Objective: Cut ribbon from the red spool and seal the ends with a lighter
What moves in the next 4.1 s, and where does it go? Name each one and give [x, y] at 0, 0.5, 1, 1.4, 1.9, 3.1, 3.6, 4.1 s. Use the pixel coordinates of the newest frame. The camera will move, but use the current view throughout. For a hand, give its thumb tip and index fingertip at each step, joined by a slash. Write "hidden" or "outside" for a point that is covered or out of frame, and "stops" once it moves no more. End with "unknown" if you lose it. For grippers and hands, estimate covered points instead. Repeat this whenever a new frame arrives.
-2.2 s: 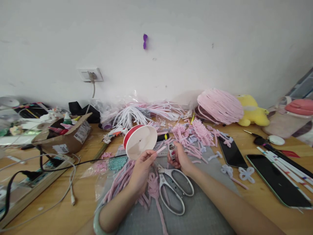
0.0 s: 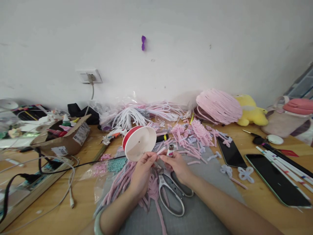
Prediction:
left hand: [156, 155]/[157, 158] [159, 157]/[159, 161] [154, 158]/[149, 152] [155, 161]/[158, 159] [159, 164]/[162, 165] [162, 151]/[162, 154] stops
right hand: [161, 156]/[160, 156] [160, 156]/[159, 157] [161, 157]/[159, 155] [163, 159]/[159, 158] [164, 156]/[163, 156] [167, 139]/[169, 151] [167, 140]/[167, 153] [167, 140]/[166, 152]

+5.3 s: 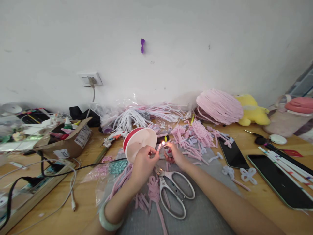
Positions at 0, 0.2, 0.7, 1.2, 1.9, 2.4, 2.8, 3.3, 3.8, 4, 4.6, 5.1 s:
white lighter: [168, 152] [168, 152] [168, 153] [168, 150] [162, 150] [161, 152] [160, 153] [159, 153] [161, 152] [159, 153] [172, 141] [177, 159]
left hand: [158, 153]/[157, 156] [156, 152]/[156, 156] [155, 152]/[153, 155] [155, 152]/[155, 153] [154, 146]/[153, 144] [156, 148]/[154, 149] [156, 148]/[155, 150] [155, 148]/[153, 150] [155, 148]/[155, 149] [155, 148]/[155, 150] [151, 147]/[150, 148] [153, 147]/[152, 149]
right hand: [167, 143]/[167, 156] [167, 143]/[166, 157] [166, 143]/[167, 158] [169, 139]/[164, 155] [161, 152]/[160, 154] [162, 155]/[159, 158] [161, 155]/[159, 159] [161, 155]/[159, 159] [162, 154]/[160, 158] [161, 154]/[159, 158] [172, 143]/[173, 144] [178, 158]/[180, 161]

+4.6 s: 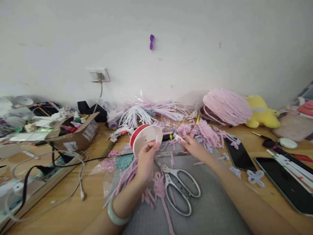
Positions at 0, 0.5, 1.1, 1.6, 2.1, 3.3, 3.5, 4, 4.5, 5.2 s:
red ribbon spool: [146, 140] [146, 140] [147, 140] [124, 129] [92, 139] [90, 141] stops
white lighter: [179, 139] [183, 157] [183, 156] [184, 152] [182, 148] [182, 147] [181, 150] [180, 150] stops
left hand: [159, 143]/[158, 145] [161, 143]/[160, 146] [144, 139]/[145, 139] [126, 133]/[129, 133] [94, 136]/[96, 136] [170, 145]/[169, 151] [170, 146]/[170, 154] [172, 148]/[171, 155] [172, 148]/[172, 151] [172, 147]/[171, 150]
right hand: [179, 141]/[179, 142] [184, 156]/[186, 159] [185, 153]/[189, 160] [185, 151]/[187, 156] [184, 148]/[187, 154] [180, 137]/[176, 146] [179, 140]/[178, 146] [180, 142]/[176, 149] [181, 143]/[176, 150] [181, 145]/[176, 151]

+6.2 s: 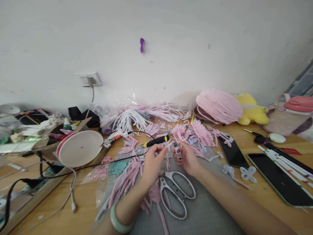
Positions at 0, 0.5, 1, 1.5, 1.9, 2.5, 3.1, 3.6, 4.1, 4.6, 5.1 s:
white lighter: [178, 152] [208, 165] [205, 166] [205, 165] [205, 164] [207, 163] [206, 164] [206, 163] [206, 159] [184, 177] [197, 170]
white-handled scissors: [173, 188] [173, 188] [173, 188] [173, 188] [173, 188] [173, 188] [173, 188] [173, 188] [173, 188] [169, 189] [180, 182]
short pink ribbon piece: [169, 145] [198, 154] [196, 157] [197, 156] [197, 156] [198, 157] hidden hidden hidden hidden hidden
left hand: [167, 148]/[166, 152] [195, 154]/[195, 155] [192, 155]/[194, 157] [193, 155]/[193, 157] [194, 155]/[194, 157] [194, 155]/[194, 157] [139, 188]/[143, 192] [141, 186]/[148, 187] [153, 178]/[157, 178] [157, 174]/[161, 176] [149, 168]/[151, 173]
right hand: [179, 141]/[174, 151] [209, 154]/[205, 163] [205, 153]/[200, 160] [207, 154]/[200, 161] [207, 155]/[201, 161] [210, 154]/[202, 162] [214, 154]/[203, 162] [214, 153]/[202, 161] [204, 160]/[202, 158] [177, 191]/[181, 177] [186, 180]/[194, 181]

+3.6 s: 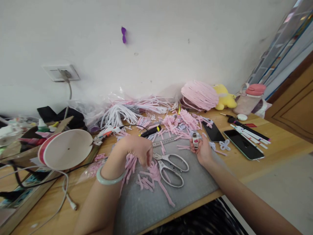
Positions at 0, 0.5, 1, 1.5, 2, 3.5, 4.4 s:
white lighter: [196, 141] [196, 138] [179, 156] [189, 148] [197, 140] stops
white-handled scissors: [168, 166] [168, 166] [168, 168] [177, 159] [183, 148] stops
left hand: [144, 168]/[151, 168] [154, 161]/[157, 160] [157, 157]/[160, 158] [149, 153]/[151, 157] [157, 151]/[158, 151] [152, 147]/[154, 149] [161, 150]/[165, 151]
right hand: [201, 132]/[193, 140] [194, 139]/[192, 138] [175, 168]/[177, 157] [182, 157]/[188, 156] [190, 146]/[191, 148] [191, 147]/[188, 150] [191, 146]/[189, 150]

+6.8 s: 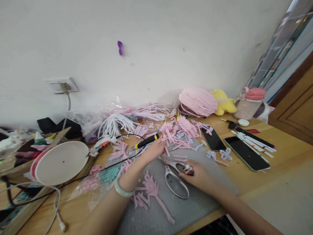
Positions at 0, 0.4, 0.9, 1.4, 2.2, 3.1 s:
white lighter: [188, 170] [184, 156] [187, 145] [185, 146] [186, 143] [185, 146]
short pink ribbon piece: [166, 150] [169, 147] [174, 147] [174, 148] [175, 148] [170, 140]
left hand: [164, 143]/[168, 147] [169, 142]/[170, 141] [174, 152]/[175, 150] [176, 149]/[175, 151] [174, 151]/[174, 151] [169, 140]/[170, 143]
right hand: [181, 173]/[184, 174] [182, 159]/[180, 158] [178, 147]/[179, 150] [178, 149]/[178, 149] [180, 146]/[181, 147] [187, 136]/[181, 146]

